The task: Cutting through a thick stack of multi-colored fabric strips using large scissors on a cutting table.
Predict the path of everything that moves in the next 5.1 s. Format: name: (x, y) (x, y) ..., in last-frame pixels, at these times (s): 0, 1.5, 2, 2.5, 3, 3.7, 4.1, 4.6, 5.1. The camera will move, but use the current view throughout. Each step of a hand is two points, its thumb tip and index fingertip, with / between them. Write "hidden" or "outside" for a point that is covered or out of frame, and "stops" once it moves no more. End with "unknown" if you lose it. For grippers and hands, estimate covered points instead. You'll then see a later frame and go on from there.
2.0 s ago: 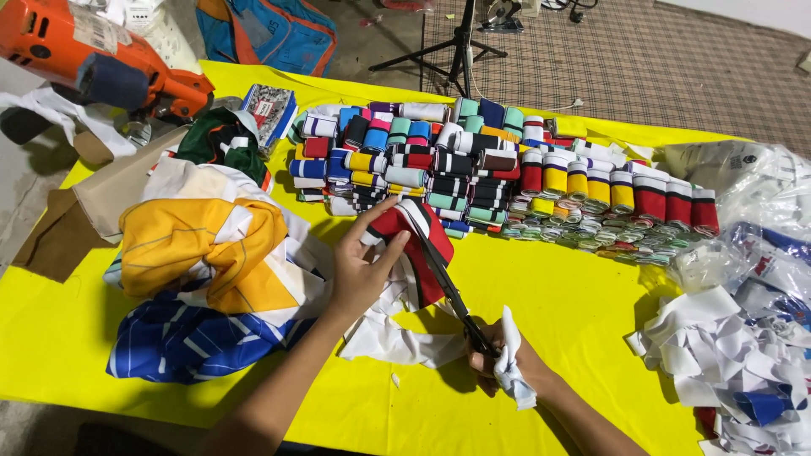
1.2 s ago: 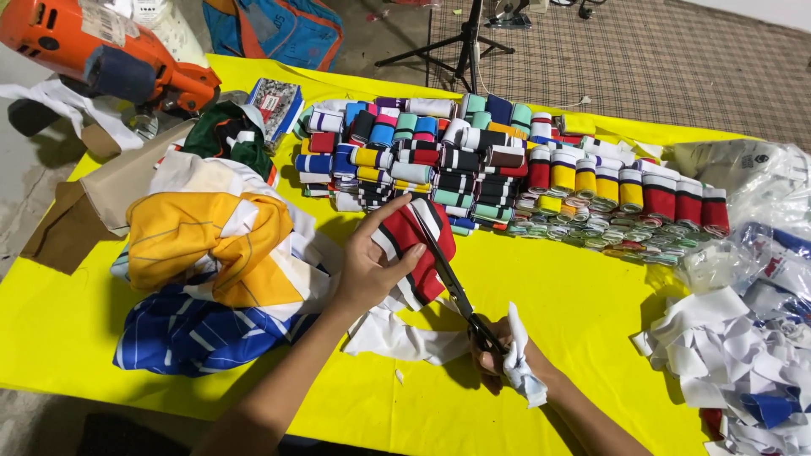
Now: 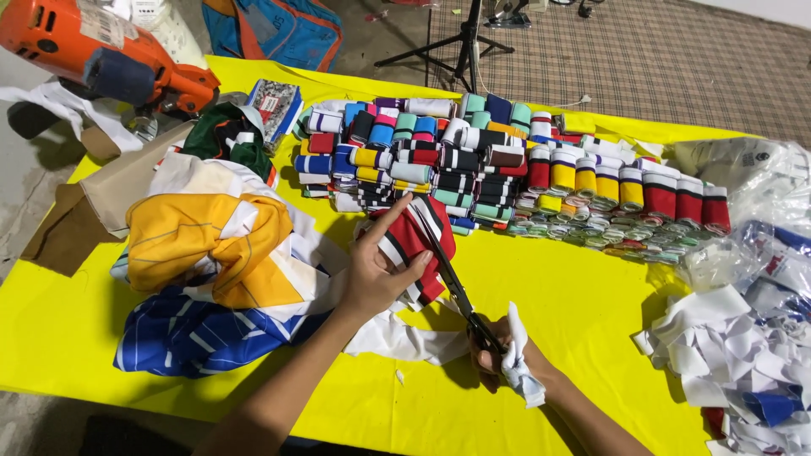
right hand: (489, 326)/(475, 357) (513, 307)/(479, 356) (502, 313)/(479, 360) (481, 338)/(479, 360) (477, 341)/(482, 363) (509, 308)/(482, 359) (480, 339)/(490, 365) (476, 343)/(482, 360) (477, 343)/(478, 355)

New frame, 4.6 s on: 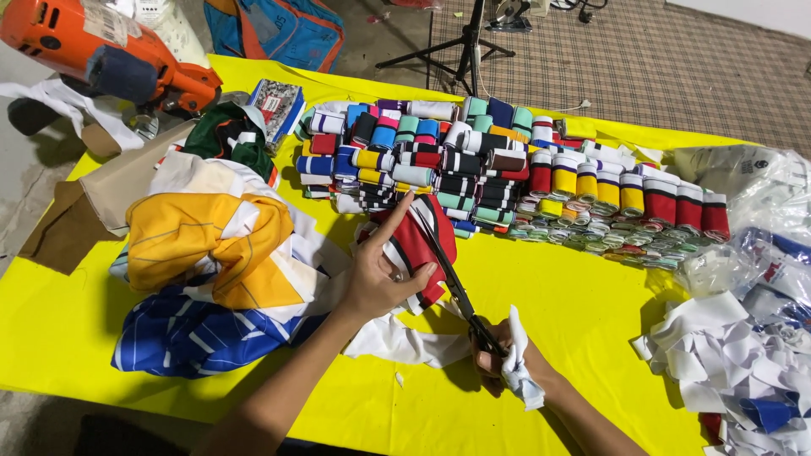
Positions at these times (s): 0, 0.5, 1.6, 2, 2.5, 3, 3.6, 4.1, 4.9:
left hand: (433, 264)/(413, 198) (422, 251)/(407, 193) (426, 253)/(408, 197) (428, 256)/(412, 196) (428, 258)/(412, 195) (418, 242)/(403, 194) (427, 254)/(412, 198) (430, 257)/(409, 193) (431, 261)/(409, 193)
right hand: (476, 346)/(482, 363) (477, 346)/(478, 357) (476, 348)/(481, 364) (476, 347)/(481, 364) (479, 346)/(485, 365) (474, 349)/(476, 359) (515, 305)/(480, 357) (506, 307)/(475, 359) (471, 347)/(473, 360)

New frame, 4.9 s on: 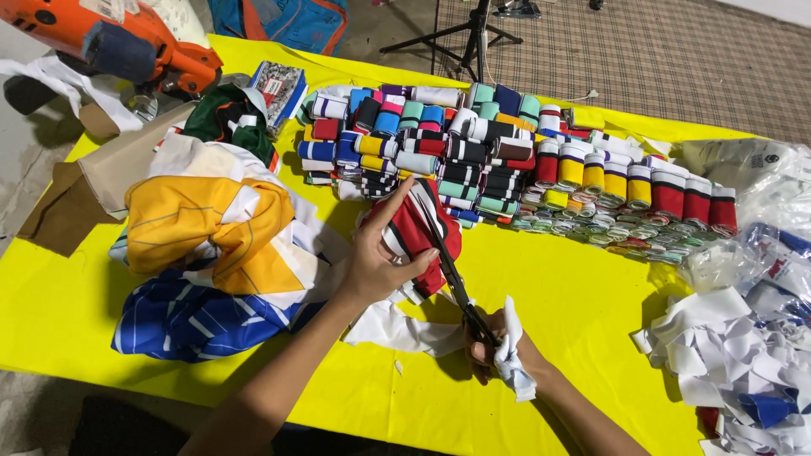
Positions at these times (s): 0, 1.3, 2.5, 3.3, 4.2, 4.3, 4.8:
left hand: (435, 251)/(413, 181) (421, 232)/(408, 180) (425, 211)/(408, 164) (430, 215)/(422, 169) (446, 228)/(418, 165) stops
right hand: (472, 337)/(473, 351) (474, 335)/(480, 350) (507, 294)/(486, 343) (498, 317)/(486, 339) (508, 369)/(498, 384) (505, 372)/(495, 386) (492, 331)/(483, 351)

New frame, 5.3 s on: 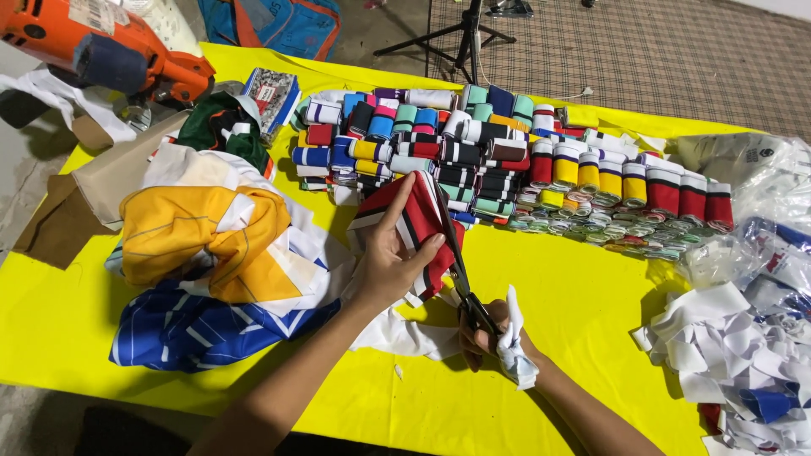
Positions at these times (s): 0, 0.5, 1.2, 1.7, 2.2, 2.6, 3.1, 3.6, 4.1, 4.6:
right hand: (481, 323)/(473, 343) (503, 300)/(482, 349) (478, 328)/(467, 343) (474, 325)/(468, 343) (471, 330)/(471, 345) (475, 322)/(471, 342) (488, 312)/(474, 345) (514, 292)/(479, 348) (511, 286)/(509, 331) (511, 295)/(482, 345)

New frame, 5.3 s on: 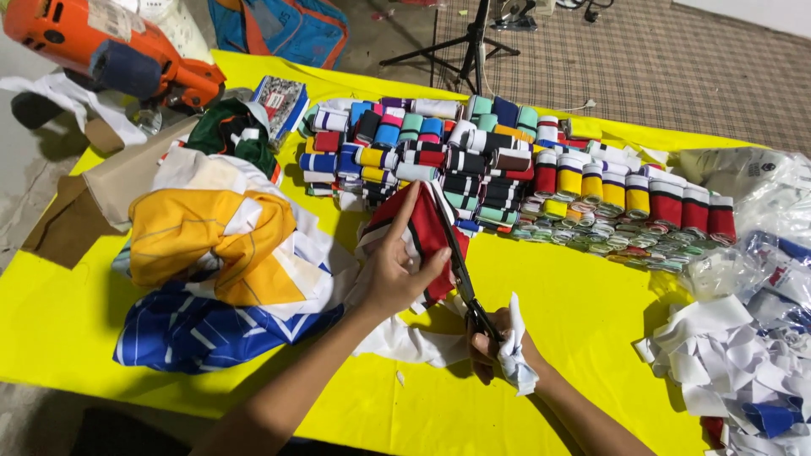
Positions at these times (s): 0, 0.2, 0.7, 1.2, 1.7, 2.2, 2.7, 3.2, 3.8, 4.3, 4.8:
left hand: (445, 252)/(418, 188) (428, 228)/(419, 186) (437, 242)/(409, 180) (442, 249)/(418, 183) (443, 250)/(418, 183) (444, 253)/(419, 183) (444, 252)/(418, 183) (422, 226)/(406, 180) (435, 242)/(413, 181) (435, 245)/(411, 179) (439, 248)/(415, 182)
right hand: (475, 330)/(477, 349) (471, 334)/(476, 349) (499, 314)/(472, 349) (493, 325)/(483, 353) (484, 333)/(475, 347) (480, 331)/(477, 350) (467, 336)/(474, 348) (470, 333)/(475, 347) (504, 308)/(448, 313) (481, 331)/(476, 350) (475, 332)/(476, 353)

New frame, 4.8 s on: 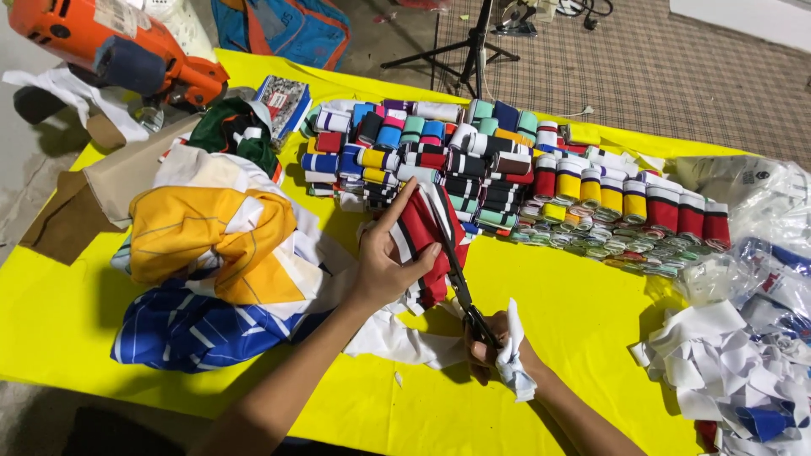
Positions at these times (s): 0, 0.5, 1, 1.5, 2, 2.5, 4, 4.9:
left hand: (439, 249)/(416, 183) (440, 250)/(416, 184) (439, 247)/(415, 182) (426, 231)/(399, 179) (430, 239)/(402, 179) (430, 239)/(406, 179) (440, 249)/(413, 183) (423, 231)/(376, 170)

